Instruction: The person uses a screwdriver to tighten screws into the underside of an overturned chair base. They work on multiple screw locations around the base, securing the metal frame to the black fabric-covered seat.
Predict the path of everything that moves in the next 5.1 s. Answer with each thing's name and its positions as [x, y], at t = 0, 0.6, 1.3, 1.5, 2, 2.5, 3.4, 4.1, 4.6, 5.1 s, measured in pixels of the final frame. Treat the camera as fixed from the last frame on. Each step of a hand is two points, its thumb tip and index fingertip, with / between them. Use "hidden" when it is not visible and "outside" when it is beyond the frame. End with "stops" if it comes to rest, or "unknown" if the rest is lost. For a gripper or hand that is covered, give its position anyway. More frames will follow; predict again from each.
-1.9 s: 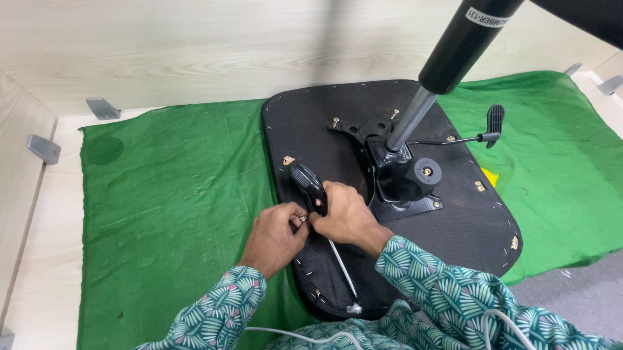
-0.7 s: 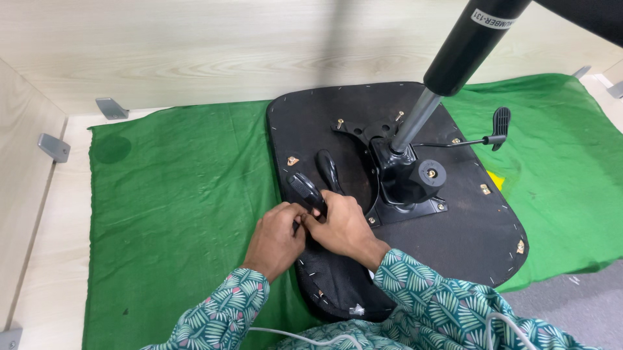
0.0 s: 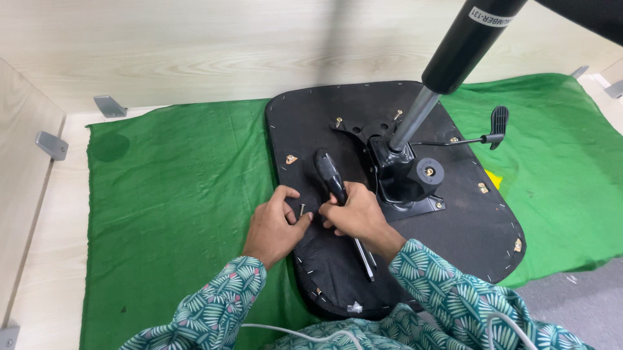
black-handled Phillips screwdriver: [342, 206] [372, 222] [378, 233] [386, 233] [433, 235] [480, 228] [480, 221] [484, 217] [485, 214] [479, 212]
small metal screw: [302, 209] [297, 207] [339, 225] [349, 227] [401, 229] [445, 232] [457, 230] [449, 234] stops
small metal screw: hidden hidden hidden hidden hidden [398, 216] [398, 216] [387, 212] [383, 219] [431, 231]
left hand: [309, 217]/[295, 200] [301, 207]/[299, 205] [345, 228]/[341, 220] [353, 232]/[349, 226] [404, 229]/[396, 222] [447, 229]/[437, 228] [462, 228]/[453, 226] [400, 216]/[380, 205] [391, 220]/[383, 221] [439, 235]/[429, 229]
right hand: [323, 210]/[336, 207] [348, 226]/[359, 224] [358, 241]/[374, 239] [364, 239]/[380, 238] [411, 244]/[425, 242] [453, 240]/[470, 229] [457, 233]/[471, 222] [463, 230]/[478, 219] [460, 221]/[476, 211] [456, 222]/[470, 211]

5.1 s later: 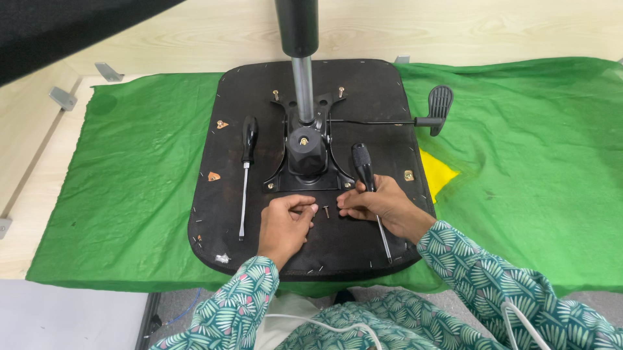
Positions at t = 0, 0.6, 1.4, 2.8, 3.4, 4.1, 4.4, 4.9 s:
black-handled Phillips screwdriver: [372, 194] [372, 197] [384, 195] [471, 208] [470, 209] [470, 210] [477, 216] [474, 205]
left hand: [314, 208]/[313, 203] [318, 217]/[312, 201] [319, 217]/[313, 201] [428, 243]/[426, 238] [419, 246]/[423, 236] [426, 245]/[423, 240] [435, 246]/[434, 239] [433, 248]/[428, 242]
right hand: [345, 200]/[362, 192] [346, 205]/[359, 195] [364, 168]/[377, 184] [461, 195]/[449, 203] [461, 197]/[450, 205] [462, 203]/[453, 206] [456, 221]/[456, 208] [458, 217]/[458, 204]

